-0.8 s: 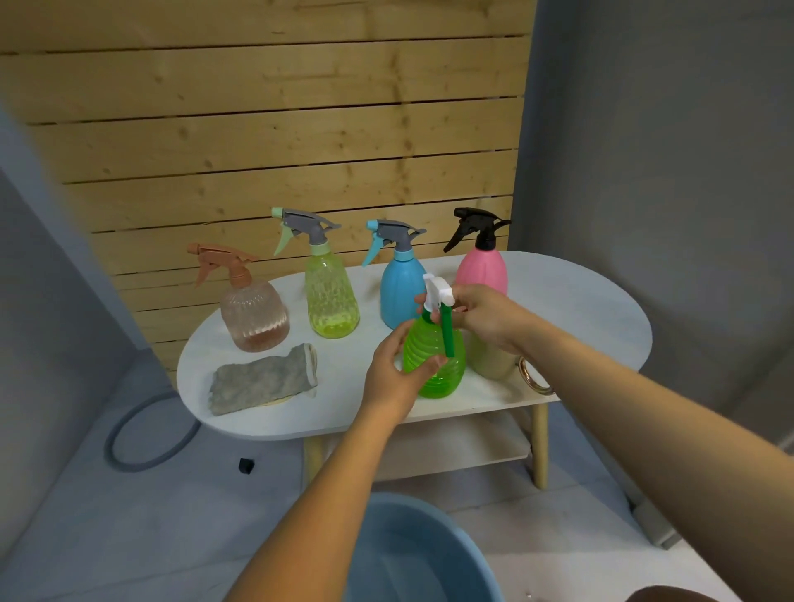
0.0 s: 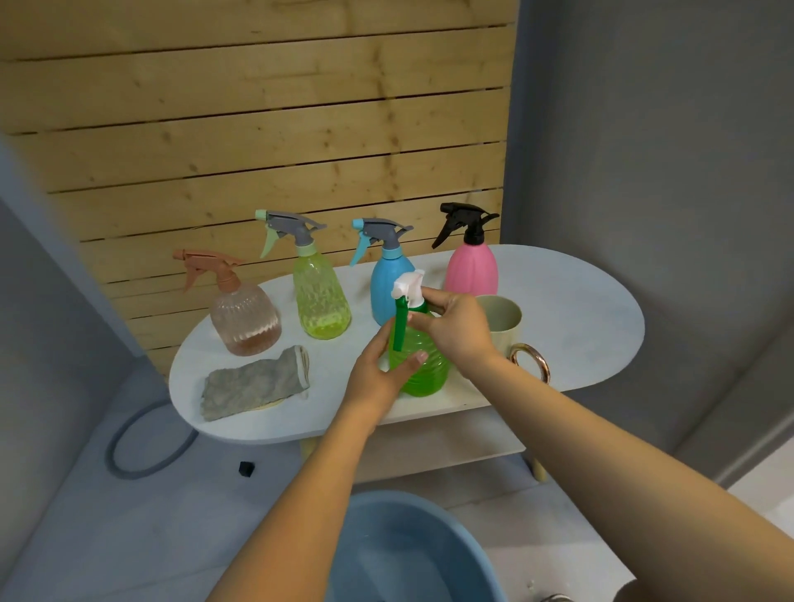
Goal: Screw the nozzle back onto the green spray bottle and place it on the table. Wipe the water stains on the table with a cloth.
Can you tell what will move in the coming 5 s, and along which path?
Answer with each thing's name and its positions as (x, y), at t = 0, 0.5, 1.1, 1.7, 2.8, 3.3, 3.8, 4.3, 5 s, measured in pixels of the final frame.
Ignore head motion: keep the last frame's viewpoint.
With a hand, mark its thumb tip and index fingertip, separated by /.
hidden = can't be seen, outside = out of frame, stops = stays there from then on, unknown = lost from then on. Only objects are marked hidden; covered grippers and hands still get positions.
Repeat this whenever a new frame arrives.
green spray bottle with white nozzle: (418, 348) (446, 277) (568, 257) (548, 261) stops
beige mug with gold handle: (500, 325) (500, 325) (500, 325) (500, 325) (482, 341) (379, 360) (373, 348) (417, 332) (530, 310)
gray folded cloth: (256, 384) (256, 384) (256, 384) (256, 384) (256, 384) (264, 375) (240, 379) (312, 365) (457, 361)
left hand: (426, 352)/(410, 320) (465, 290)/(443, 244) (581, 259)/(559, 211) (551, 257)/(536, 224) (450, 318)/(461, 295) (305, 375)/(276, 349) (271, 374)/(254, 353) (350, 363)/(334, 341) (493, 367)/(478, 342)
right hand: (404, 315)/(408, 289) (439, 226)/(436, 215) (570, 227)/(564, 212) (550, 239)/(549, 228) (499, 336)/(505, 361) (411, 344)/(423, 378) (401, 333)/(414, 363) (446, 321)/(457, 348) (560, 307)/(557, 336)

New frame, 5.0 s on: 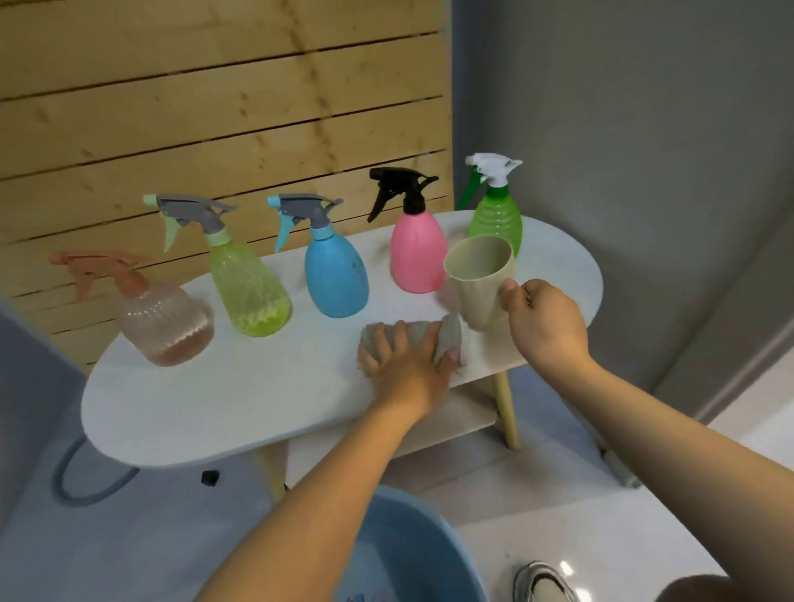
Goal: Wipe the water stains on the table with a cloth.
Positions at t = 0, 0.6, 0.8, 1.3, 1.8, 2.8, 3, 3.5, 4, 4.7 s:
beige mug with gold handle: (480, 282) (556, 254) (565, 249) (546, 245) (504, 279) (555, 268) (540, 275) (489, 287) (502, 283) (502, 283)
gray folded cloth: (411, 344) (487, 293) (509, 309) (485, 305) (483, 311) (477, 308) (469, 318) (364, 354) (278, 375) (176, 386)
left hand: (448, 347)/(432, 320) (530, 293)/(509, 272) (544, 317)/(530, 293) (526, 316)/(497, 273) (486, 320)/(467, 279) (516, 308)/(496, 281) (502, 322)/(488, 296) (399, 352)/(382, 324) (311, 369)/(298, 340) (218, 373)/(202, 341)
right hand: (511, 275)/(511, 307) (605, 253)/(596, 279) (613, 250)/(601, 274) (595, 252)/(578, 281) (545, 277)/(559, 307) (600, 266)/(596, 296) (581, 271)/(572, 299) (512, 298)/(526, 321) (416, 314)/(427, 303) (312, 352)/(322, 337)

